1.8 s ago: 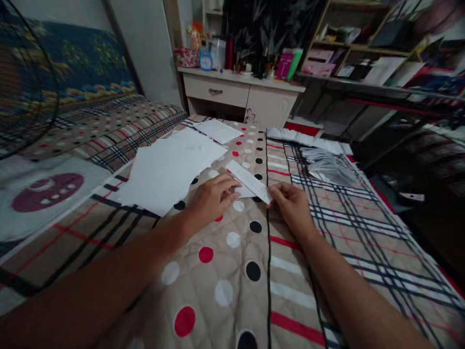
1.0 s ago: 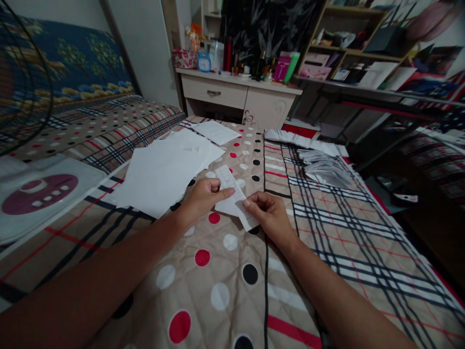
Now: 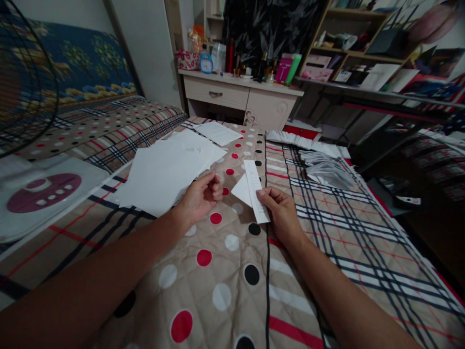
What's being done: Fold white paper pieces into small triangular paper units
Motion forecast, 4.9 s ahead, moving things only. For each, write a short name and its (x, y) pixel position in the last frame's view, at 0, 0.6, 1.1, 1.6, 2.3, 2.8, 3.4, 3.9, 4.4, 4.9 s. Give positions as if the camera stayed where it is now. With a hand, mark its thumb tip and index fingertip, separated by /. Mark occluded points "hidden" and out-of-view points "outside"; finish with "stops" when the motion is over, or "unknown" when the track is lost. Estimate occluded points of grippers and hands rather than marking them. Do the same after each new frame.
folded white paper: (251, 191) (245, 197) (245, 200) (244, 201) (255, 194) (245, 200) stops
left hand: (219, 170)/(216, 181) (241, 188)/(240, 186) (238, 188)/(241, 192) (239, 188)/(242, 195) (239, 188)/(235, 191) (250, 195)/(245, 203) (253, 199)/(247, 205) (252, 202)/(247, 207) (252, 202)/(247, 207) (254, 204)/(242, 211)
right hand: (257, 192)/(258, 197) (249, 199)/(255, 205) (251, 198)/(252, 207) (253, 198)/(253, 208) (262, 192)/(262, 201) (244, 202)/(250, 206) (245, 201)/(251, 208) (251, 197)/(255, 211) (252, 197)/(255, 212) (244, 210)/(246, 210)

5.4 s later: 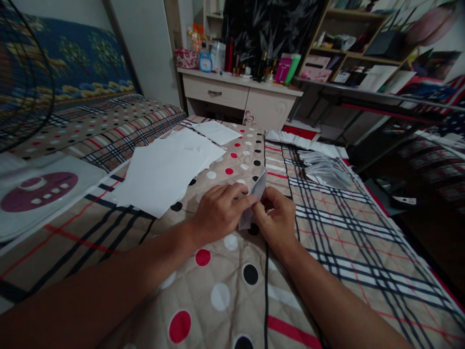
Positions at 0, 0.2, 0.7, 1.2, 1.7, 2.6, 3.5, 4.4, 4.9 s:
folded white paper: (253, 199) (254, 197) (254, 198) (248, 206) (256, 201) (244, 192) (243, 199) (243, 208) (246, 204)
left hand: (242, 204)/(254, 196) (242, 204)/(249, 201) (240, 200)/(242, 200) (237, 201)/(240, 201) (237, 211)/(249, 204) (240, 199)/(240, 198) (244, 202)/(243, 182) (238, 193)/(239, 196) (243, 203)/(246, 205)
right hand: (256, 201)/(261, 210) (256, 202)/(262, 210) (268, 197)/(269, 202) (255, 205)/(255, 209) (260, 195)/(256, 199) (248, 196)/(250, 198) (250, 195)/(248, 207) (244, 198)/(248, 213) (249, 198)/(247, 204)

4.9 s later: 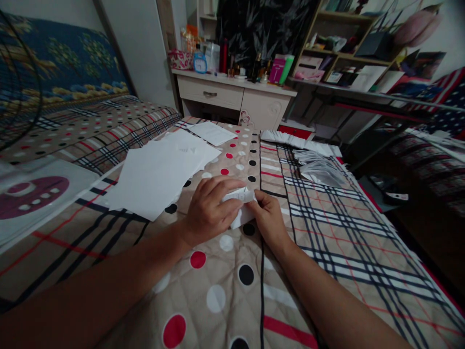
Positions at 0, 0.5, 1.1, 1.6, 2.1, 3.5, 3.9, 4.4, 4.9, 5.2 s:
folded white paper: (241, 205) (236, 207) (231, 204) (232, 196) (232, 198) (236, 213) (239, 212) (236, 208) (237, 202) (235, 202)
left hand: (238, 203)/(240, 205) (239, 196)/(238, 197) (236, 194)/(234, 191) (233, 191)/(228, 192) (227, 177)/(241, 193) (232, 197)/(235, 200) (237, 204)/(240, 206) (238, 195)/(234, 196) (238, 197)/(237, 197) (240, 196)/(238, 184)
right hand: (244, 198)/(242, 205) (245, 196)/(243, 211) (240, 201)/(239, 205) (244, 199)/(246, 183) (245, 195)/(247, 198) (239, 200)/(243, 200) (244, 199)/(246, 210) (250, 196)/(244, 200) (246, 195)/(250, 186) (243, 199)/(246, 202)

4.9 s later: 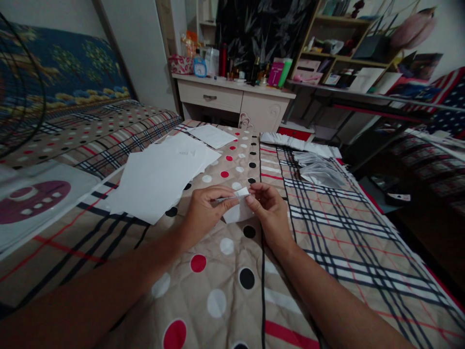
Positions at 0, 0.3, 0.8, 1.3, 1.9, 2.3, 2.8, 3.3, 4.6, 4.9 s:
folded white paper: (237, 205) (235, 205) (239, 202) (242, 204) (240, 192) (234, 198) (234, 196) (238, 225) (238, 231) (242, 222)
left hand: (238, 200)/(237, 200) (240, 199)/(238, 186) (238, 198)/(238, 199) (241, 203)/(244, 200) (237, 204)/(236, 202) (231, 196)/(231, 191) (238, 206)/(227, 197) (244, 241)/(236, 219) (236, 219)/(230, 222) (243, 224)/(236, 217)
right hand: (246, 197)/(250, 189) (243, 202)/(246, 204) (245, 203)/(245, 203) (249, 207)/(250, 214) (249, 208)/(247, 216) (253, 206)/(252, 207) (246, 202)/(251, 192) (245, 241)/(252, 213) (250, 224)/(252, 233) (246, 222)/(251, 214)

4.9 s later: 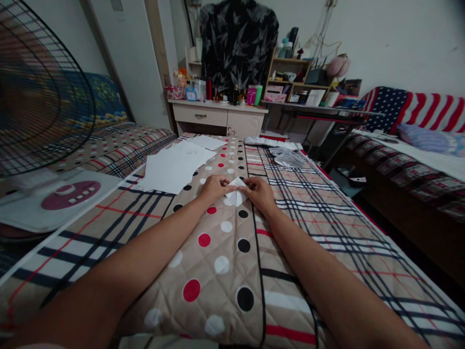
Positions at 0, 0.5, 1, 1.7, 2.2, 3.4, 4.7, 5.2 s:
left hand: (238, 188)/(233, 187) (239, 185)/(236, 179) (238, 186)/(236, 177) (233, 195)/(234, 186) (232, 190)/(232, 185) (228, 190)/(234, 192) (222, 191)/(232, 195) (237, 192)/(230, 193)
right hand: (240, 187)/(243, 183) (241, 185)/(243, 177) (242, 185)/(243, 177) (241, 192)/(243, 188) (242, 191)/(242, 188) (248, 191)/(239, 194) stops

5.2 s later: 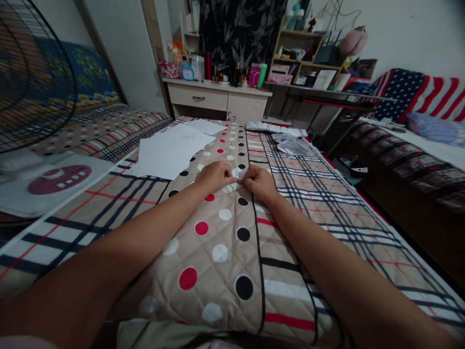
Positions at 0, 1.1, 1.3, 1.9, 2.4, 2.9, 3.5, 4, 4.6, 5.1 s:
folded white paper: (238, 174) (237, 171) (238, 171) (239, 170) (236, 176) (237, 172) (237, 170) (238, 166) (238, 164) (240, 162)
left hand: (237, 179)/(230, 180) (237, 177)/(230, 174) (236, 175)/(231, 174) (226, 164)/(232, 162) (223, 175)/(229, 179) (234, 173)/(230, 177) (234, 172)/(230, 172) (236, 174)/(235, 167) (237, 172)/(235, 164) (235, 162)/(232, 169)
right hand: (245, 179)/(241, 184) (239, 177)/(247, 182) (240, 176)/(249, 180) (253, 167)/(250, 167) (251, 178)/(245, 182) (243, 172)/(243, 176) (240, 174)/(245, 175) (242, 169)/(246, 171) (241, 172)/(245, 170) (240, 168)/(243, 171)

